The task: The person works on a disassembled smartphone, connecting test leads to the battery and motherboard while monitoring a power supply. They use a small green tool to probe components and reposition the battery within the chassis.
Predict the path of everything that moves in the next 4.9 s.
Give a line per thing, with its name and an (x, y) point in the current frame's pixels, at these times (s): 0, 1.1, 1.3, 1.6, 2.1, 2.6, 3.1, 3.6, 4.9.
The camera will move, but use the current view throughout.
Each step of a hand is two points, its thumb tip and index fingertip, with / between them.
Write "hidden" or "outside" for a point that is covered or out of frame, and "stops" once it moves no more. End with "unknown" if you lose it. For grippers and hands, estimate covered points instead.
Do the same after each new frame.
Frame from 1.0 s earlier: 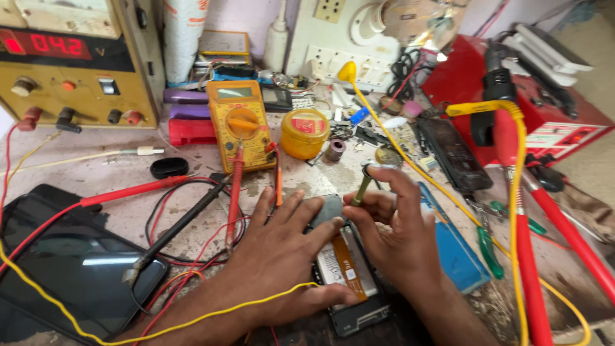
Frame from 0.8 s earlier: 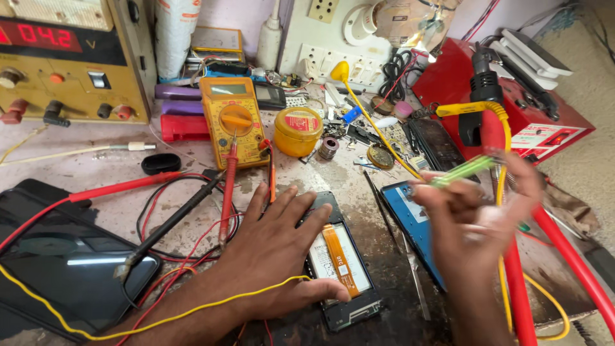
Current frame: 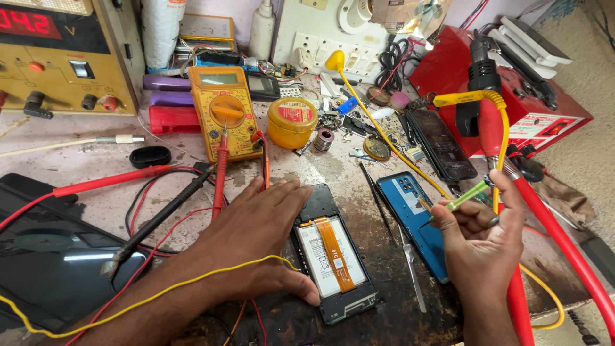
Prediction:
small green screwdriver: (465, 197) (351, 173) (335, 176) (331, 178) (331, 181) (332, 182) (331, 183) (329, 187) (325, 194)
left hand: (314, 306)/(310, 184) (303, 284)/(293, 168) (298, 285)/(287, 162) (300, 283)/(285, 164) (302, 286)/(285, 164) (302, 285)/(287, 165) (281, 230)/(289, 169) (283, 232)/(287, 168) (294, 217)/(295, 181)
right hand: (437, 209)/(494, 175) (338, 188)/(379, 138) (322, 194)/(361, 142) (317, 196)/(356, 144) (316, 201)/(356, 146) (316, 205)/(355, 148) (315, 206)/(354, 149) (313, 212)/(351, 157) (309, 205)/(343, 176)

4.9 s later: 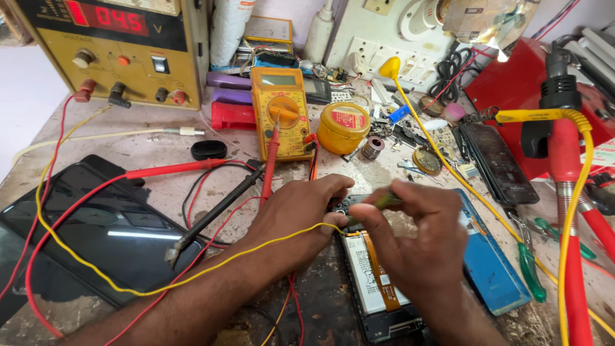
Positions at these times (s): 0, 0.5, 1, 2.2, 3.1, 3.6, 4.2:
small green screwdriver: (381, 203) (376, 202) (373, 203) (517, 199) (509, 209) (423, 181) (420, 185)
left hand: (344, 222)/(348, 186) (345, 222)/(347, 183) (345, 221)/(344, 185) (336, 238)/(359, 231) (334, 237)/(355, 221) (331, 238)/(357, 220) (332, 242)/(356, 222)
right hand: (362, 212)/(403, 186) (357, 214)/(402, 185) (353, 222)/(399, 190) (494, 205)/(562, 187) (490, 211)/(552, 190) (412, 184)/(450, 156) (409, 187)/(449, 160)

